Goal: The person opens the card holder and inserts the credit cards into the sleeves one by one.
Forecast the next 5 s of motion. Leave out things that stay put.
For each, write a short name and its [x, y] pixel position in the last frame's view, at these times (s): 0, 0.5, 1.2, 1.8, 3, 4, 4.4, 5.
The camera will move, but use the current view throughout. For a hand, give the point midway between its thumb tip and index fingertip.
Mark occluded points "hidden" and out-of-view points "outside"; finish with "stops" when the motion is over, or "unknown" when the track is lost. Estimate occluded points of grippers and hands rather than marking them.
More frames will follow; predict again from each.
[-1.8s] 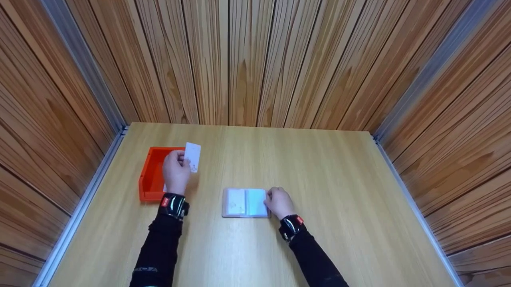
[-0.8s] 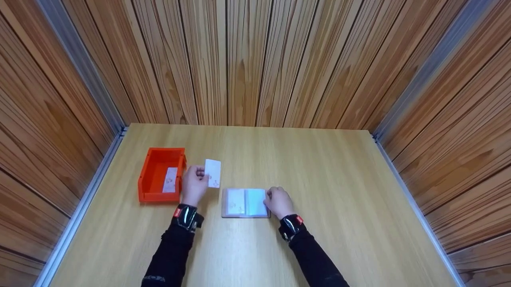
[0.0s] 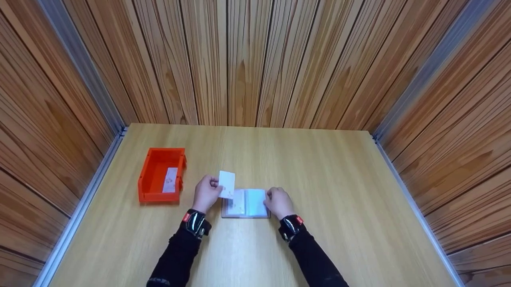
white credit card: [227, 185] [232, 192] [238, 199] [240, 202] [241, 201] [243, 202] stops
left hand: [224, 185] [230, 192] [236, 199] [238, 201] [239, 202] [241, 202] stops

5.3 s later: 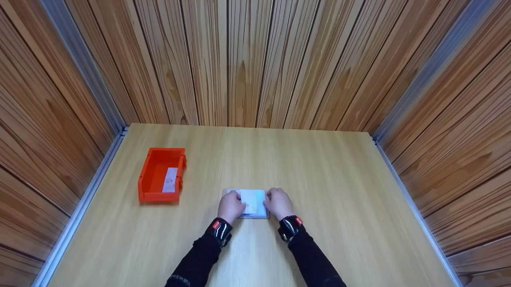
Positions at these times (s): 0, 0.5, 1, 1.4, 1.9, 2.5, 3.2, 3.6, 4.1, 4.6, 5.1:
left hand: [246, 203] [248, 204] [251, 203] [251, 204] [251, 204] [245, 199] [233, 196] [230, 198] stops

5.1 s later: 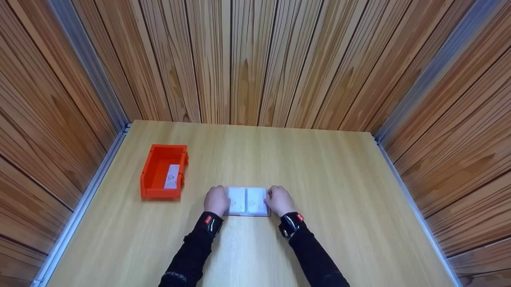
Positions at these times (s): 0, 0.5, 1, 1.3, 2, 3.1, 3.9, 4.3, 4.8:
right hand: [271, 198] [269, 189] [265, 187] [265, 187] [263, 189] [264, 188] [266, 186] [263, 184] [257, 181]

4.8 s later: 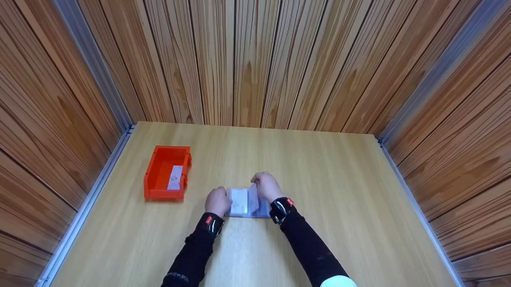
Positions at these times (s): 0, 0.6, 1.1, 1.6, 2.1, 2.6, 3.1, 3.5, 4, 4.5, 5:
white credit card: [253, 199] [250, 199] [247, 200] [245, 200] stops
right hand: [259, 183] [253, 183] [249, 185] [246, 187] [246, 189] [247, 189] [258, 186] [267, 187] [273, 192] [274, 197] [273, 198]

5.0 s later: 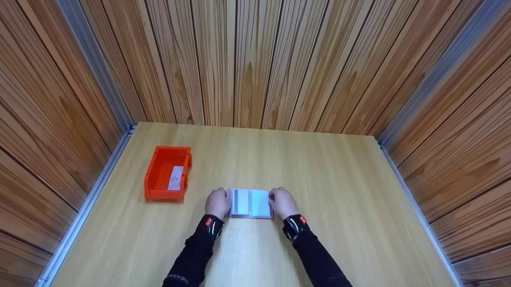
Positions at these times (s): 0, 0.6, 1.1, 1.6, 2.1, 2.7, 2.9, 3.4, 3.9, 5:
left hand: [231, 196] [231, 196] [231, 196] [226, 190] [209, 182] [194, 174] [186, 173] [178, 173] [178, 175] [177, 181]

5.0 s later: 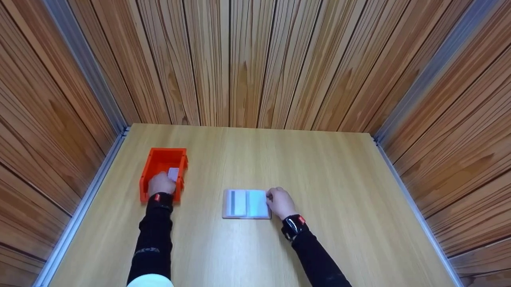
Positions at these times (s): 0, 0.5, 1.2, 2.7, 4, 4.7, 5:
white credit card: [172, 179] [172, 179] [172, 179] [171, 179] [172, 175] [169, 165] [167, 159]
left hand: [173, 183] [174, 183] [175, 179] [175, 183] [174, 177] [165, 166] [165, 160]

